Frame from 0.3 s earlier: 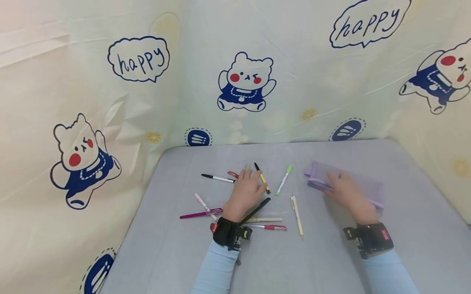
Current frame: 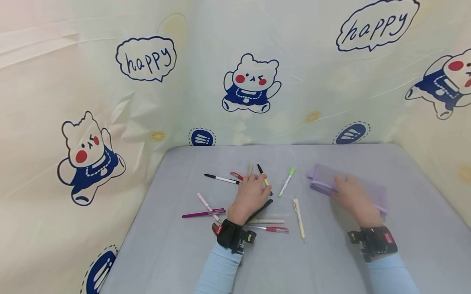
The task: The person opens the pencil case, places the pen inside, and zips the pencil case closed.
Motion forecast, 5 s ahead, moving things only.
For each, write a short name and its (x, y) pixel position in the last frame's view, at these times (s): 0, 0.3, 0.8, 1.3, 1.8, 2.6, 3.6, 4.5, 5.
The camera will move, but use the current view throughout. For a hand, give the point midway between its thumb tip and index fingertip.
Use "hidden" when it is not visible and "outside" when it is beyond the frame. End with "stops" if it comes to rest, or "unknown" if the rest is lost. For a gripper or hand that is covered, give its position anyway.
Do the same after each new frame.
purple mesh pencil case: (348, 187) (348, 187) (348, 187) (348, 187) (348, 188) (341, 192) (334, 198) stops
cream pen: (300, 219) (300, 219) (300, 219) (300, 219) (301, 221) (299, 219) (298, 213) (305, 187) (313, 191)
left hand: (261, 182) (264, 188) (274, 201) (284, 211) (293, 218) (290, 223) (292, 216) (298, 191) (306, 194)

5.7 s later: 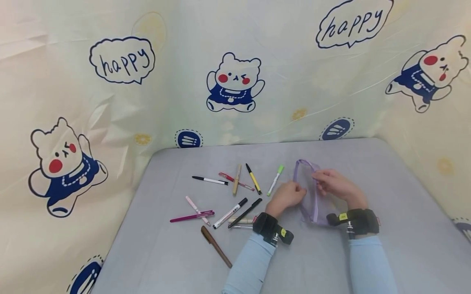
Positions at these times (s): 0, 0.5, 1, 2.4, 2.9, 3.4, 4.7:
left hand: (297, 195) (292, 189) (281, 182) (263, 172) (262, 178) (263, 179) (262, 184)

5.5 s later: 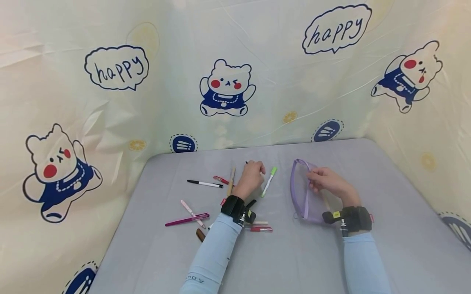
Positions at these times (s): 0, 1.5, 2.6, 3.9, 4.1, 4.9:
yellow pen with black cap: (252, 173) (298, 178) hidden hidden hidden hidden
left hand: (255, 176) (289, 184) (297, 184) (259, 173) (259, 177) (261, 189)

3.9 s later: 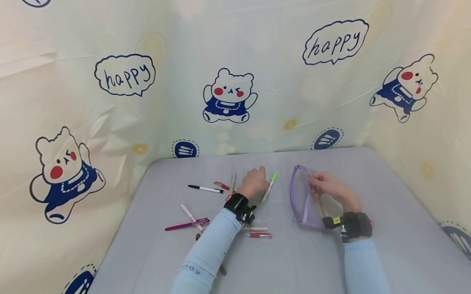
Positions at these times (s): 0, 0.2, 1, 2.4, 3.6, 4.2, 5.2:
white pen with green cap: (270, 187) (270, 187) (270, 188) (280, 184) (298, 188) hidden hidden
left hand: (259, 179) (260, 182) (261, 194) (274, 189) (294, 195) (297, 193) (276, 186)

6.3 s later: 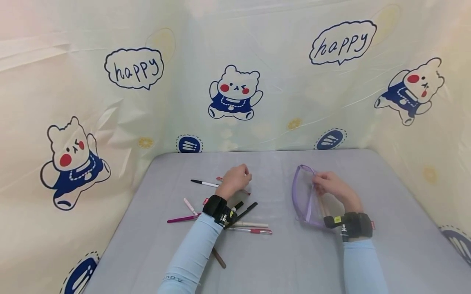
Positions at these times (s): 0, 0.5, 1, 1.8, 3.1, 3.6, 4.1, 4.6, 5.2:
tan wooden pen: hidden hidden hidden (238, 183) (255, 182) (270, 183) (283, 185) (295, 188) (302, 186)
left hand: (243, 176) (229, 176) (228, 183) (230, 186) (250, 183) (264, 185) (279, 187) (291, 191) (297, 189)

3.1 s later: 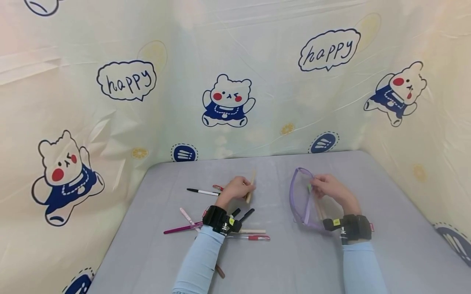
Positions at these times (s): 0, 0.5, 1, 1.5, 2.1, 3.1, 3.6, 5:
tan wooden pen: (251, 188) (265, 188) (279, 189) (290, 192) (297, 190) hidden hidden hidden
left hand: (246, 189) (260, 190) (275, 191) (287, 195) (293, 193) (288, 195) (276, 193) (232, 192)

